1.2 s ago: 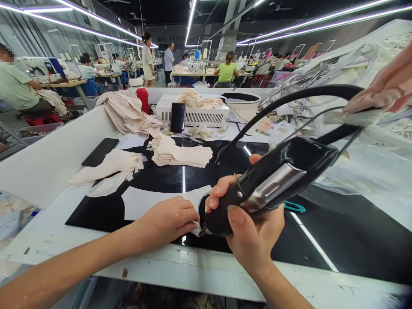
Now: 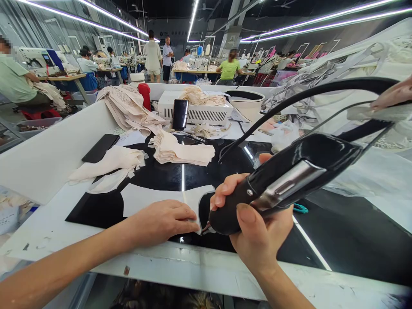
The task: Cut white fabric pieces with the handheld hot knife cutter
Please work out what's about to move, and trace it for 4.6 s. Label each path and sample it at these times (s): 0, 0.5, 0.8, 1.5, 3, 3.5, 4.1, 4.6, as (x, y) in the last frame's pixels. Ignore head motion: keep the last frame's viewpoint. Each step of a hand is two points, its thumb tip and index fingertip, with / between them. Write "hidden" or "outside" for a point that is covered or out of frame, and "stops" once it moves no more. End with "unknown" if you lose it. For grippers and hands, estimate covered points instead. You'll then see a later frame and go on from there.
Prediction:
black handheld hot knife cutter: (283, 182) (284, 181) (283, 182) (279, 182) (297, 166) (284, 165) stops
white curved fabric piece: (167, 203) (167, 203) (168, 203) (167, 204) (164, 221) (161, 220) stops
left hand: (189, 226)/(200, 232) (191, 226)/(198, 230) (190, 227)/(199, 230) (188, 227)/(199, 232) (186, 224)/(201, 231) (209, 224)/(214, 216) (206, 223)/(211, 213) (205, 223)/(211, 213)
right hand: (237, 200)/(252, 183) (236, 198)/(250, 181) (236, 198)/(252, 182) (235, 194)/(251, 178) (256, 166)/(280, 162) (243, 169)/(269, 162) (244, 168)/(269, 158) (243, 168)/(268, 159)

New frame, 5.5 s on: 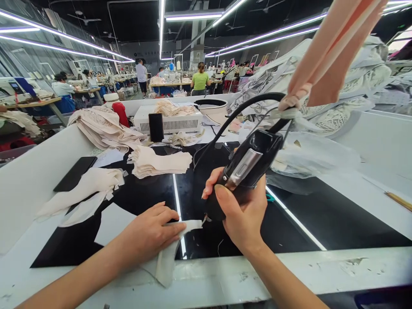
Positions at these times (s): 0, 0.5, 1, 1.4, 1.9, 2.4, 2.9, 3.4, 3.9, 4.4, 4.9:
black handheld hot knife cutter: (243, 170) (245, 167) (223, 166) (234, 166) (231, 171) (240, 172) (247, 185) (246, 187) (239, 175) (220, 170) (214, 165)
white curved fabric piece: (147, 238) (148, 237) (149, 237) (148, 238) (148, 237) (147, 237) (147, 226) (148, 223) (152, 227) stops
left hand: (181, 232)/(184, 228) (177, 231)/(183, 229) (180, 232)/(185, 229) (179, 233)/(184, 229) (178, 232)/(185, 229) (177, 232)/(184, 228) (155, 238)/(173, 237) (169, 236)/(177, 231) (195, 276)/(189, 234) (197, 280)/(189, 236) (200, 280)/(190, 237)
right hand: (210, 180)/(228, 169) (215, 177)/(229, 168) (200, 173)/(214, 166) (207, 172)/(222, 167) (203, 181)/(217, 170) (210, 180)/(224, 172) (207, 195)/(229, 183) (205, 198)/(227, 187) (204, 184)/(224, 174) (190, 178)/(208, 171) (184, 174)/(202, 164)

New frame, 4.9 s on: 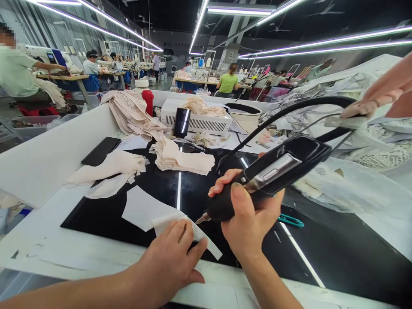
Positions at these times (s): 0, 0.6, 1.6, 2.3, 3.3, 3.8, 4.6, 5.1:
black handheld hot knife cutter: (267, 177) (253, 176) (260, 172) (307, 197) (302, 197) (315, 213) (306, 202) (277, 191)
white curved fabric piece: (166, 219) (167, 220) (166, 219) (172, 230) (164, 229) (163, 235) stops
left hand: (204, 281)/(202, 238) (203, 281)/(203, 238) (186, 241)/(187, 239) (173, 221)/(173, 229) (194, 235)/(201, 236) (194, 245)/(203, 242) (184, 246)/(200, 243) (187, 247)/(199, 242)
right hand: (227, 179)/(247, 172) (219, 178)/(238, 173) (224, 173)/(244, 169) (257, 196)/(279, 186) (255, 198)/(276, 192) (258, 215)/(279, 210) (249, 203)/(274, 199) (231, 192)/(251, 190)

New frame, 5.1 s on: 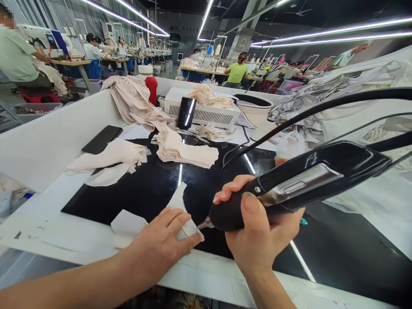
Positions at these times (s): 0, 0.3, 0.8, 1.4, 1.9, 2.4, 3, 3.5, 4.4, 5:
black handheld hot knife cutter: (294, 186) (288, 177) (288, 180) (289, 178) (272, 167) (262, 167) (263, 166) (251, 156) (238, 153) (321, 152)
white curved fabric piece: (164, 223) (163, 224) (163, 224) (163, 225) (163, 225) (164, 232) (167, 235) (167, 234) (169, 232) (174, 229)
left hand: (187, 237)/(200, 233) (191, 239)/(201, 234) (192, 246)/(199, 230) (185, 238)/(189, 224) (187, 239)/(190, 223) (185, 217)/(186, 215) (165, 203)/(181, 211) (164, 203)/(183, 212) (174, 205)/(185, 205) (185, 202)/(186, 206)
right hand: (239, 185)/(262, 184) (239, 179)/(262, 174) (233, 182)/(258, 177) (236, 179)/(271, 159) (226, 169)/(251, 165) (220, 169)/(244, 166) (221, 170)/(242, 166) (212, 159)/(235, 156) (210, 153)/(228, 152) (250, 187)/(241, 183)

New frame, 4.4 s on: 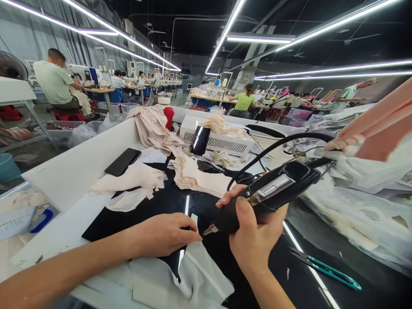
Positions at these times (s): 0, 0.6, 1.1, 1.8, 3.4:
black handheld hot knife cutter: (265, 196) (377, 242) stops
white curved fabric piece: (187, 276) (194, 275) (222, 254) (201, 172) (200, 175)
left hand: (189, 240)/(201, 241) (202, 239)/(202, 244) (200, 203)/(194, 205) (188, 153)/(186, 153) unknown
right hand: (235, 192)/(253, 192) (283, 236)/(269, 227) (209, 216)/(197, 227) (215, 173)/(214, 176) (184, 215)/(180, 211)

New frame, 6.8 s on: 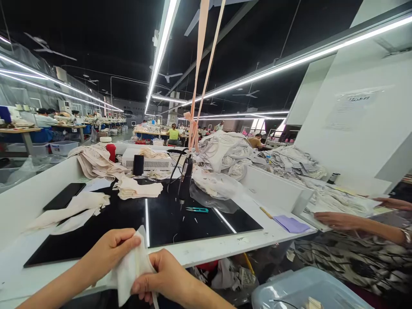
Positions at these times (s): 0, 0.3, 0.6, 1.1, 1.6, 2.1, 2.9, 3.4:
black handheld hot knife cutter: (185, 179) (185, 179) (185, 179) (185, 179) (185, 179) (185, 179) (170, 172) (167, 173)
white curved fabric piece: (134, 270) (119, 283) (100, 307) (96, 301) (125, 252) (151, 240) (149, 251) (147, 252)
left hand: (147, 238)/(126, 253) (139, 238)/(118, 254) (129, 259)/(103, 270) (125, 260)/(106, 278) (141, 226)/(135, 235) (154, 232)/(153, 234) (162, 240)/(161, 237) (162, 240)/(163, 233)
right hand: (124, 296)/(135, 287) outside/(125, 300) outside outside (141, 248)/(152, 252) (166, 238)/(164, 237) (164, 175)/(176, 163) (164, 176)/(171, 166)

